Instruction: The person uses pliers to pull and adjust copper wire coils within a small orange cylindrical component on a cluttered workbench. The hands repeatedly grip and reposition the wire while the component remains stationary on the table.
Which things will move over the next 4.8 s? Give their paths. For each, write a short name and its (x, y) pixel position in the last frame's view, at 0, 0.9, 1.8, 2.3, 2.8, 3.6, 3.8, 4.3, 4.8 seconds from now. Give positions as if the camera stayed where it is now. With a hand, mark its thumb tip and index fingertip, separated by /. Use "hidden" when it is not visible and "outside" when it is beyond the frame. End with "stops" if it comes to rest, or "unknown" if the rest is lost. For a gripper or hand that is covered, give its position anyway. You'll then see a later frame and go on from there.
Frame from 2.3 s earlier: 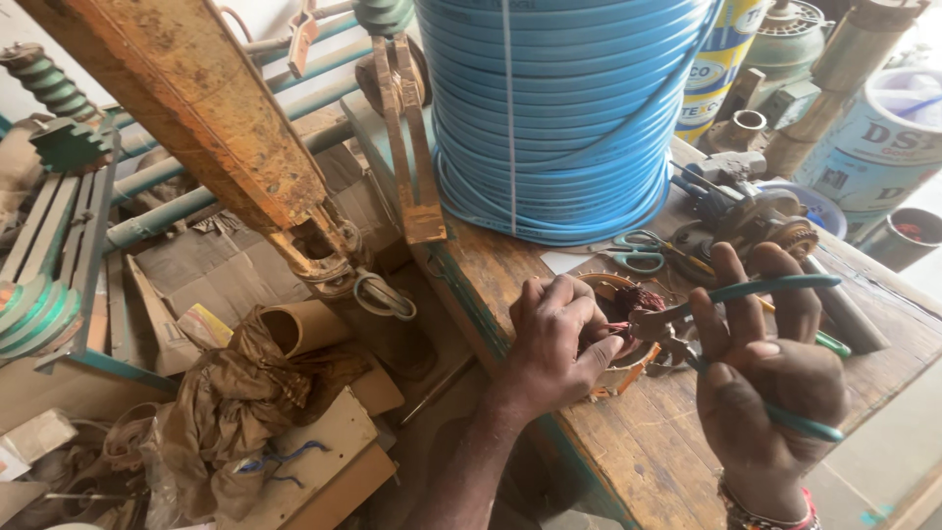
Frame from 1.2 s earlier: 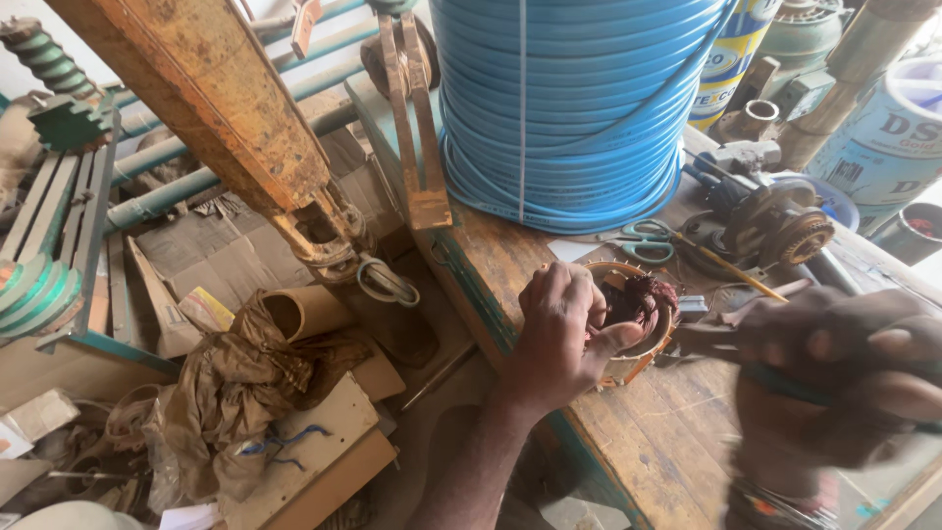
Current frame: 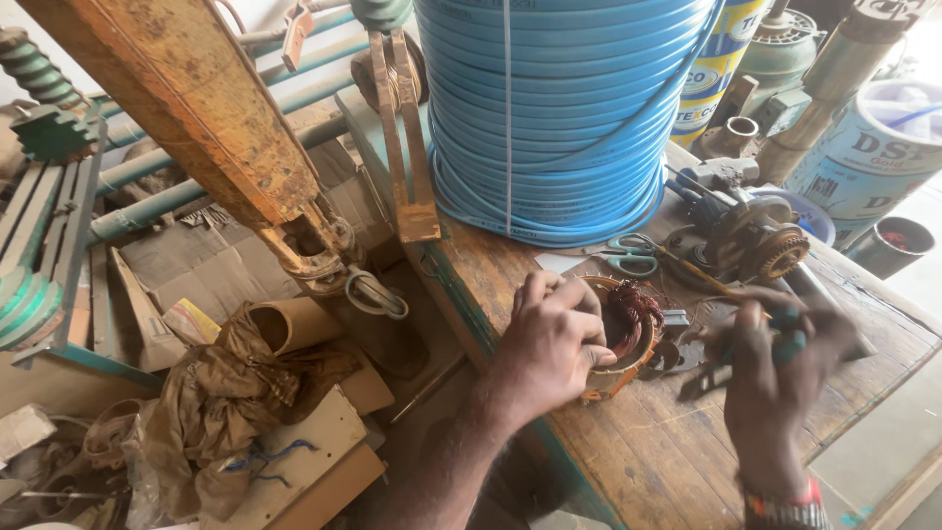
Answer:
teal-handled cutting pliers: (743, 356) (736, 391) (691, 335) (696, 345) (699, 330) (777, 385) (736, 357) (688, 333) (737, 366)
left hand: (608, 350)/(598, 342) (618, 329)/(611, 340) (597, 348)/(598, 345) (605, 351)/(596, 347) (607, 332)/(599, 341) (606, 331)/(598, 326) (613, 347)/(596, 339) (610, 336)/(603, 337) (605, 338)/(595, 338)
right hand: (753, 307)/(778, 310) (758, 395)/(740, 340) (713, 342)/(787, 279) (858, 316)/(792, 314) (662, 338)/(687, 303) (790, 407)/(820, 360) (772, 395)/(847, 350) (767, 335)/(826, 297) (819, 352)/(842, 358)

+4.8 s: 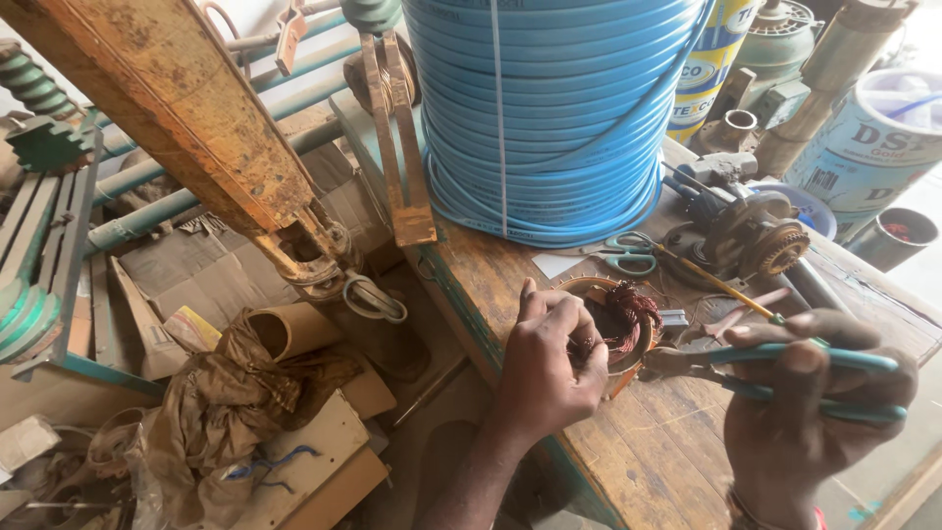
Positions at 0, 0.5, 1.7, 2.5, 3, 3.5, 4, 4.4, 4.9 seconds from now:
teal-handled cutting pliers: (729, 368) (686, 348) (636, 303) (641, 306) (738, 407) (715, 412) (704, 416) (732, 398) (669, 350)
left hand: (597, 342)/(587, 342) (597, 340)/(590, 338) (574, 343)/(576, 335) (602, 352)/(608, 334) (593, 343)/(579, 349) (602, 356)/(584, 363) (604, 372)/(587, 369) (598, 347)/(581, 351) (593, 340)/(584, 338)
right hand: (809, 352)/(833, 358) (742, 366)/(796, 307) (615, 313)/(617, 268) (620, 308)/(647, 304) (743, 388)/(764, 402) (712, 409)/(704, 379) (702, 424)/(688, 362) (751, 422)/(808, 342) (671, 375)/(762, 308)

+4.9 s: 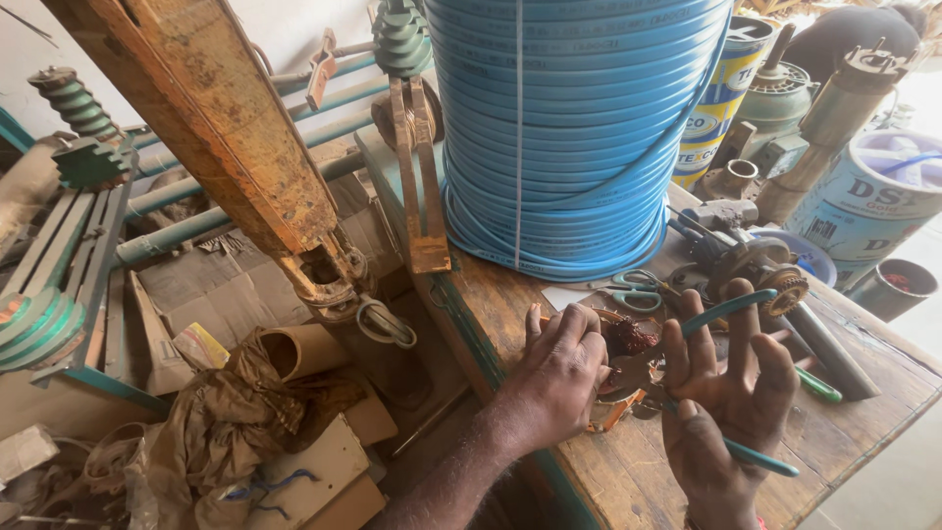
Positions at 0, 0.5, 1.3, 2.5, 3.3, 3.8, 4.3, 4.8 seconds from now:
teal-handled cutting pliers: (680, 375) (680, 378) (645, 358) (738, 433) (674, 362) (666, 371) (679, 372) (664, 364)
left hand: (606, 367)/(598, 364) (600, 364)/(594, 358) (570, 358)/(597, 348) (607, 376)/(599, 376) (597, 367)/(591, 365) (596, 360)/(590, 362) (588, 379)/(584, 370) (587, 350)/(575, 334)
right hand: (682, 400)/(766, 339) (769, 352)/(761, 339) (618, 365)/(661, 345) (741, 438)/(731, 409) (707, 385)/(750, 293) (681, 386)/(718, 304) (812, 359)/(755, 357) (599, 393)/(658, 287)

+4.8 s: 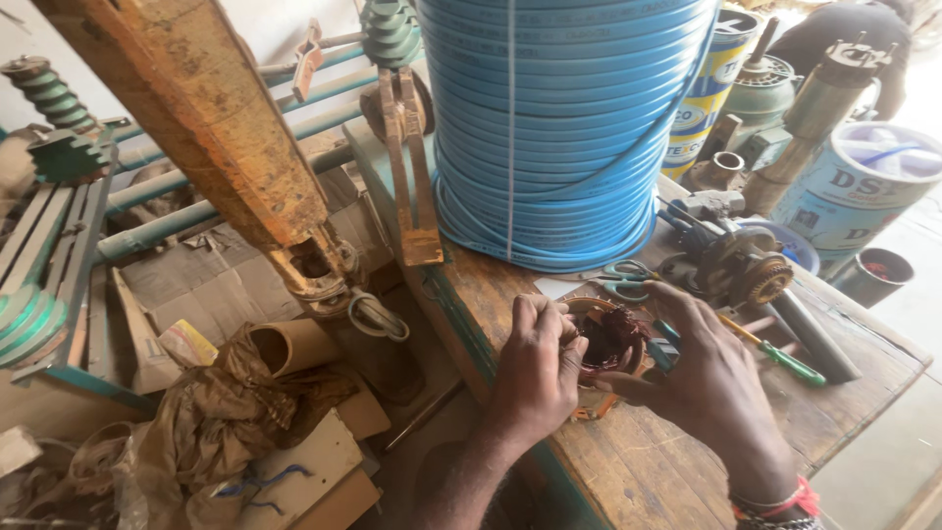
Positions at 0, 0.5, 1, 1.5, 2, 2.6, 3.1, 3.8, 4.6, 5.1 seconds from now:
teal-handled cutting pliers: (661, 347) (638, 344) (643, 334) (734, 413) (733, 419) (734, 421) (688, 374) (679, 371) (623, 341) (631, 332)
left hand: (585, 336)/(573, 320) (585, 340)/(576, 323) (597, 361)/(604, 350) (616, 351)/(605, 343) (588, 363)/(591, 367) (590, 344)/(584, 353) (596, 361)/(588, 360) (596, 360)/(590, 351) (575, 356)/(610, 325) (580, 344)/(610, 320)
right hand: (598, 377)/(654, 272) (624, 336)/(629, 304) (622, 337)/(643, 317) (717, 393)/(768, 393) (740, 420)/(728, 386) (767, 439)/(735, 384) (695, 397)/(744, 346) (791, 351)/(756, 330) (607, 356)/(627, 321) (608, 351)/(635, 323)

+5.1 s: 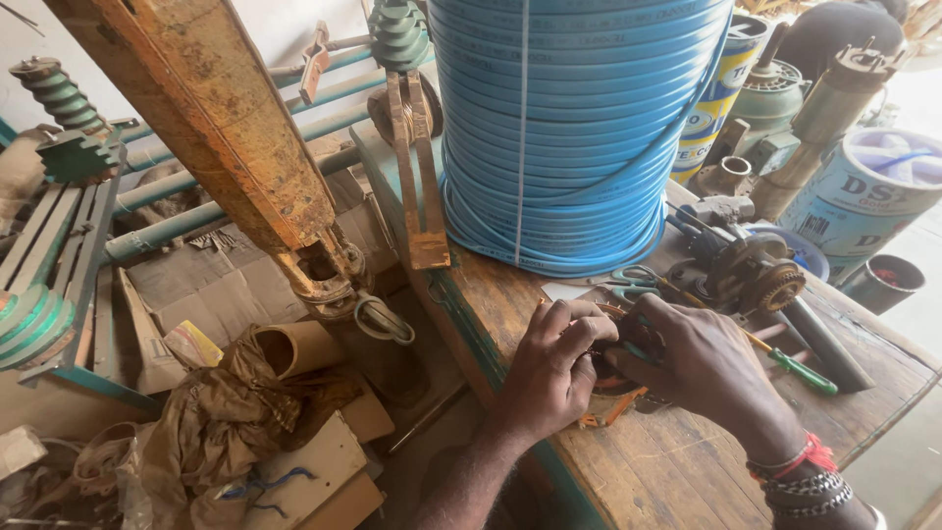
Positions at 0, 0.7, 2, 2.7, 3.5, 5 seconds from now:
teal-handled cutting pliers: (634, 342) (739, 424) (729, 430) (671, 459) stops
screwdriver with green handle and yellow shaft: (749, 337) (749, 337) (749, 337) (738, 330) (771, 412) (733, 386)
left hand: (583, 353)/(615, 330) (611, 381)/(599, 376) (604, 381)/(619, 373) (615, 376)/(640, 347) (594, 361)/(623, 360) (595, 351)/(619, 349)
right hand: (611, 360)/(638, 332) (737, 397)/(761, 371) (704, 422)/(712, 427) (730, 346)/(734, 329) (824, 429)/(787, 406) (777, 418)/(749, 397)

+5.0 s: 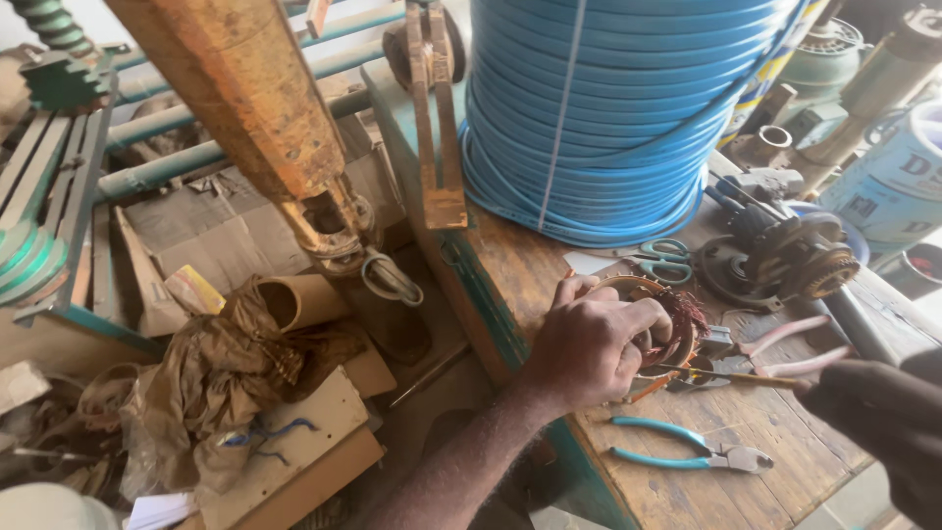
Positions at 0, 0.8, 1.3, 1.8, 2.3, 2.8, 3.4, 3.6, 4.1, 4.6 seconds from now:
teal-handled cutting pliers: (695, 449) (695, 449) (695, 449) (695, 449) (695, 449) (695, 449) (695, 449) (695, 449) (684, 469) (821, 467)
screwdriver with green handle and yellow shaft: (773, 383) (781, 410) (779, 448) (816, 421) (788, 443) (807, 452) (844, 486) outside (849, 362) (849, 362)
left hand: (625, 339)/(654, 339) (633, 338)/(651, 348) (633, 339)/(654, 350) (633, 339)/(658, 346) (633, 340)/(660, 345) (623, 340)/(656, 338) (608, 336)/(634, 314) (629, 347)/(628, 334) (687, 401)/(650, 315) (682, 485)/(626, 373)
right hand: (817, 420)/(788, 396) (826, 454)/(793, 426) (786, 507)/(773, 463) (847, 462)/(794, 432) (801, 505)/(776, 462) (803, 478)/(773, 447) (785, 478)/(764, 451) (859, 423)/(840, 392) (661, 491)/(667, 446) (804, 468)/(814, 454)

